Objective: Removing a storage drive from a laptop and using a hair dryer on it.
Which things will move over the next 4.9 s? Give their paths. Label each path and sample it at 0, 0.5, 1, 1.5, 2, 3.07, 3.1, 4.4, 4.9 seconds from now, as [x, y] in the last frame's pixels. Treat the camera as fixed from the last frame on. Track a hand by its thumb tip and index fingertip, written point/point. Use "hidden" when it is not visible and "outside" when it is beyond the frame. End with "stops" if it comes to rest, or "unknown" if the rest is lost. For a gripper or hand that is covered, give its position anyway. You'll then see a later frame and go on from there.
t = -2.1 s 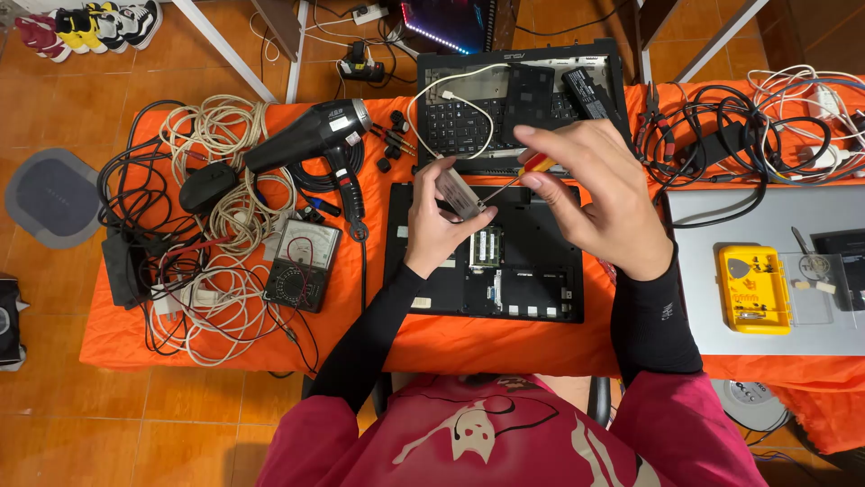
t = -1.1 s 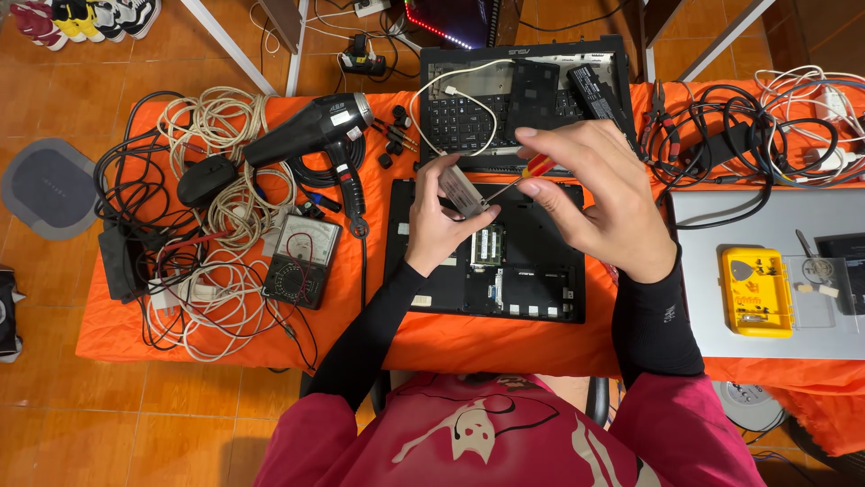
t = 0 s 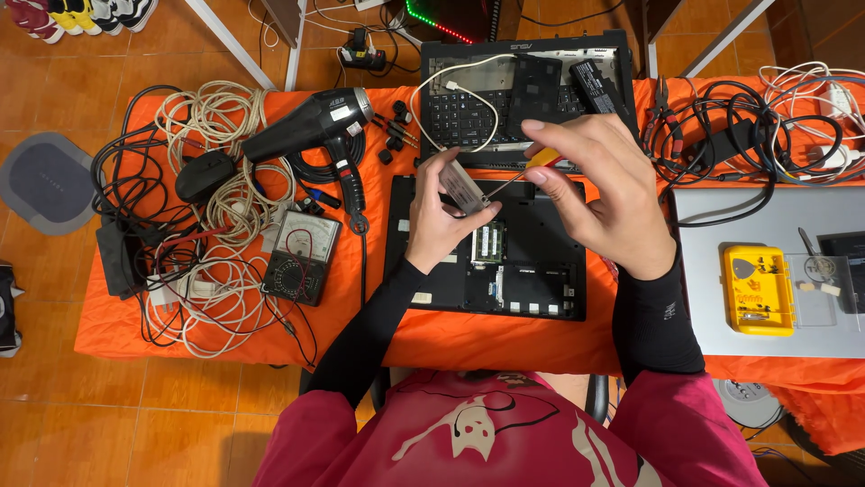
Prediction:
red and yellow screwdriver: [530, 166] [528, 170] [530, 166] [529, 168] [527, 174] [530, 169] [530, 169] [566, 174] [575, 183]
right hand: [529, 171]/[530, 129] [520, 183]/[527, 131] [532, 171]/[531, 127] [529, 175]/[531, 127] [528, 178]/[527, 139] [530, 172]/[536, 126] [531, 170]/[536, 123] [584, 175]/[615, 127] [606, 176]/[638, 143]

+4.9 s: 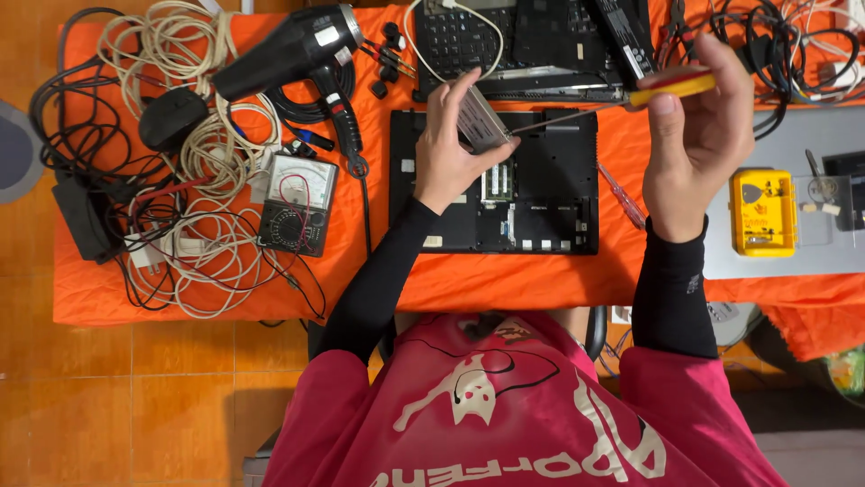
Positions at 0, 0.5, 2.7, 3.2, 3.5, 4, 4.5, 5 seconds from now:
red and yellow screwdriver: [622, 103] [626, 124] [861, 219] outside outside outside outside outside
silver Transcend SSD: [481, 120] [481, 124] [500, 122] [512, 118] [510, 112] [511, 109] [512, 107] [507, 102]
dark metal drive caddy: [477, 126] [477, 129] [496, 126] [507, 123] [504, 118] [505, 113] [506, 112] [503, 105]
left hand: [516, 145]/[473, 73] [517, 148]/[475, 76] [533, 142]/[503, 69] [543, 139]/[509, 64] [543, 137]/[507, 59] stops
right hand: [659, 91]/[697, 51] [671, 120]/[708, 89] outside unknown

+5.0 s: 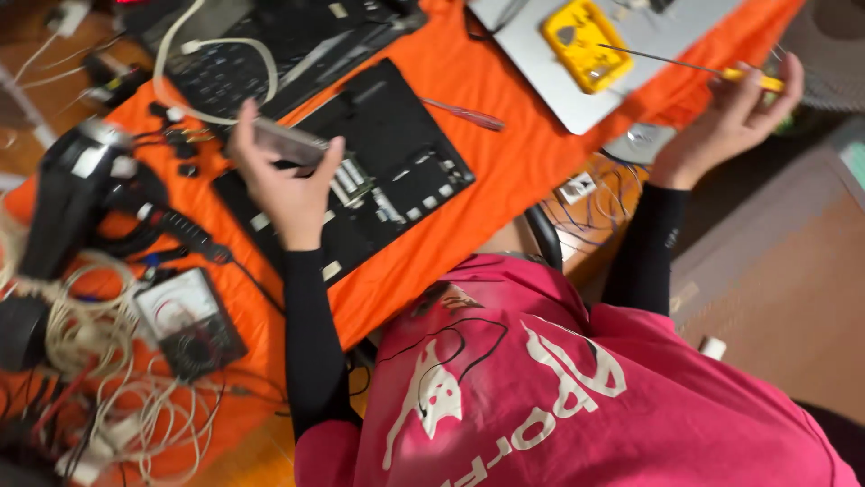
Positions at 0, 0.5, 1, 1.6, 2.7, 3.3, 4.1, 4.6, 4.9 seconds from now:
red and yellow screwdriver: [703, 69] [720, 88] [724, 91] [527, 111] [446, 114] stops
silver Transcend SSD: [288, 143] [294, 144] [296, 146] [254, 159] [279, 156] [292, 156] [286, 148] [288, 151] [295, 150]
dark metal drive caddy: [286, 147] [292, 148] [295, 150] [254, 166] [280, 155] [293, 155] [290, 147] [292, 150] [299, 149]
left hand: [342, 146]/[257, 104] [342, 144]/[260, 109] [346, 149]/[255, 103] [313, 159]/[191, 121] [325, 186]/[250, 109] [338, 196]/[255, 101] [275, 155]/[260, 105] [307, 210]/[255, 105] [324, 203]/[270, 106]
right hand: [763, 77]/[798, 61] [774, 96]/[806, 80] [778, 96]/[808, 83] [527, 113]/[532, 122] [319, 200]/[266, 114] [320, 202]/[268, 109] [303, 194]/[261, 97] [313, 193]/[272, 97] [318, 206]/[275, 99]

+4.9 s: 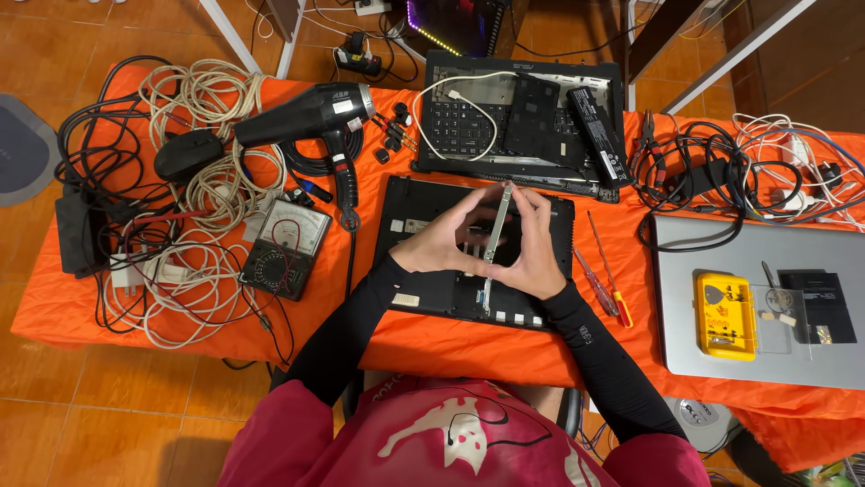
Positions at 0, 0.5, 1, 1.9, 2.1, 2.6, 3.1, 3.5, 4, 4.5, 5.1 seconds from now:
silver Transcend SSD: [497, 223] [497, 226] [493, 224] [489, 211] [484, 210] [477, 198] [479, 203] [477, 198] [466, 191] [456, 187] [455, 170]
dark metal drive caddy: [500, 225] [500, 225] [497, 224] [500, 212] [499, 211] [512, 203] [525, 203] [531, 201] [532, 199] [536, 194] [549, 179]
left hand: [493, 273]/[504, 185] [493, 276]/[503, 186] [496, 274]/[498, 187] [499, 256]/[494, 180] [496, 253]/[492, 179] [484, 232]/[487, 181] [482, 212]/[488, 173] [471, 192]/[484, 163] [437, 170]/[476, 163] [423, 166]/[469, 161] [421, 169]/[451, 141]
right hand: [473, 266]/[514, 186] [476, 266]/[512, 187] [476, 269]/[508, 189] [491, 254]/[504, 195] [493, 252]/[503, 199] [523, 224]/[516, 207] [539, 217]/[521, 202] [550, 213]/[524, 205] [559, 208]/[527, 208] [567, 201]/[537, 201] [549, 199]/[547, 178]

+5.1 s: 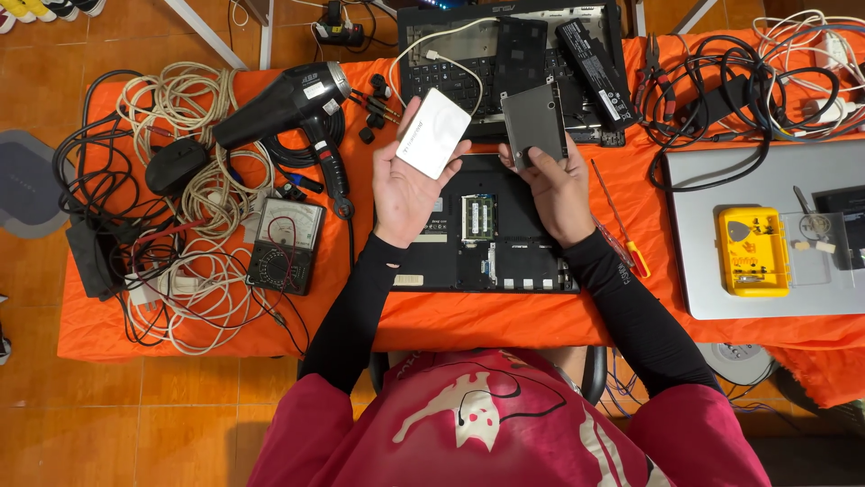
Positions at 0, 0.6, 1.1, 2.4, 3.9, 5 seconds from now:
silver Transcend SSD: [434, 133] [443, 153] [438, 173] [449, 187] [429, 191] [429, 191]
dark metal drive caddy: [534, 126] [534, 130] [528, 134] [533, 136] [295, 126] [285, 143]
black hair dryer: [291, 104] [291, 104] [291, 104] [291, 104] [291, 104] [433, 74]
left hand: [390, 139]/[419, 102] [408, 138]/[429, 125] [425, 148]/[429, 135] [448, 172]/[432, 159] [295, 130]/[271, 105] [295, 146]/[268, 126]
right hand: [537, 148]/[532, 125] [574, 130]/[534, 120] [569, 135]/[536, 124] [574, 136]/[544, 126] [349, 138]/[376, 101] [448, 150]/[448, 119]

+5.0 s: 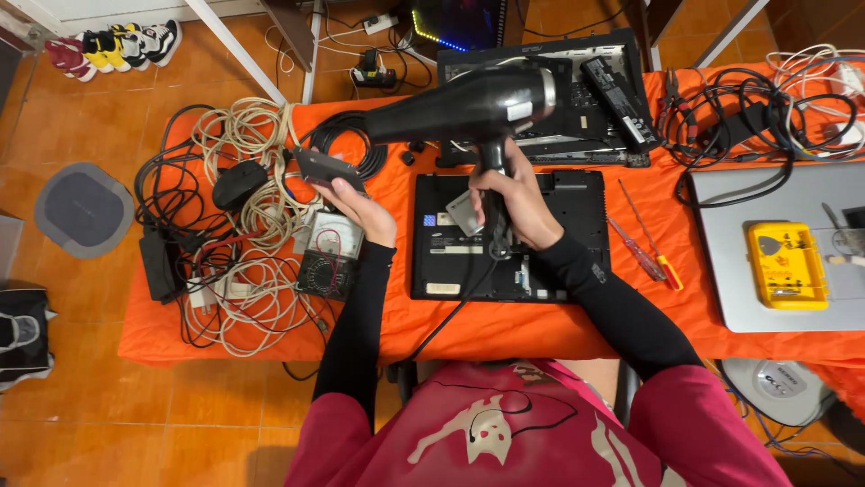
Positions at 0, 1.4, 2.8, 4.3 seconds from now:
dark metal drive caddy: [328, 170] [375, 150] [394, 153] [396, 151]
black hair dryer: [473, 111] [499, 164] [516, 160] [517, 158]
left hand: [338, 173]/[315, 156] [386, 177]/[381, 145] [406, 180]/[389, 136] [405, 180]/[395, 140]
right hand: [477, 177]/[477, 151] [495, 214]/[498, 204] stops

